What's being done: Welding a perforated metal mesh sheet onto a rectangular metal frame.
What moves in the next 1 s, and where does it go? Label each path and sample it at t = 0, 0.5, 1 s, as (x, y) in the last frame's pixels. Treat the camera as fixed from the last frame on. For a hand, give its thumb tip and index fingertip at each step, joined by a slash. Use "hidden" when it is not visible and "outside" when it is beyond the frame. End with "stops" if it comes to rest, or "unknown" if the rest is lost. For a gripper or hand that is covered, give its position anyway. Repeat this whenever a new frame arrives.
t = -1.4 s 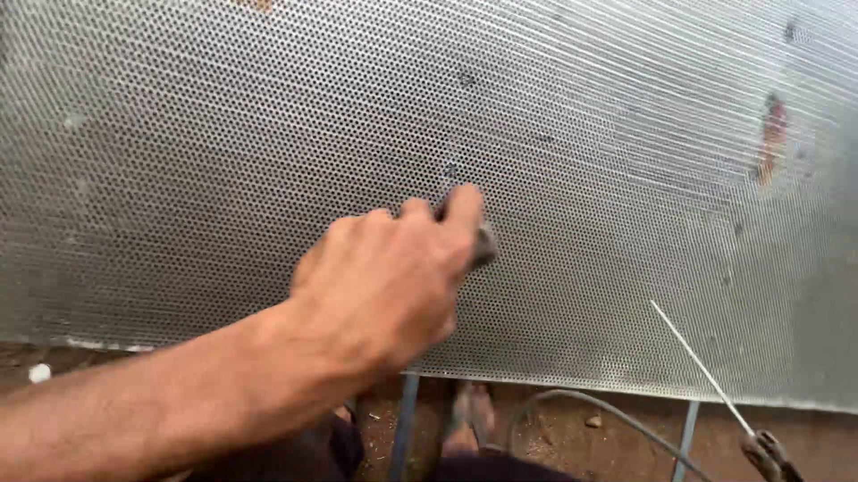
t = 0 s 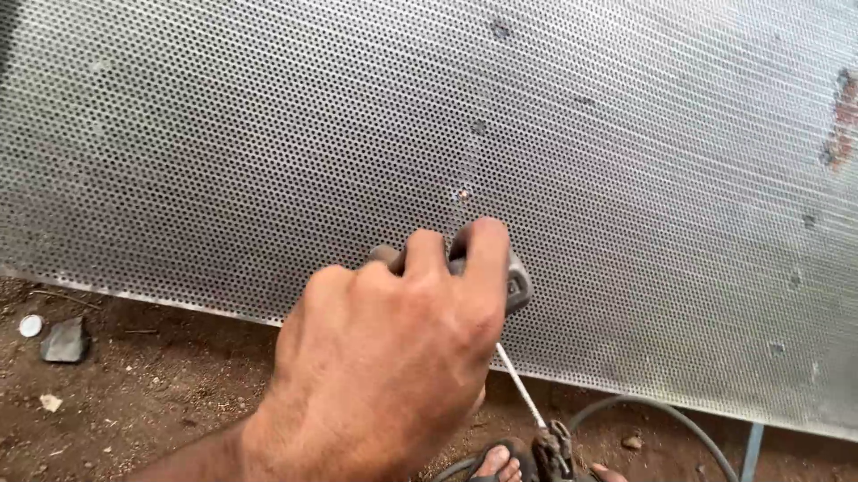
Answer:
dark welding goggles: (493, 278) (507, 293) (515, 288)
left hand: (470, 278)/(458, 243) (466, 291)/(466, 261) (475, 287)/(486, 240)

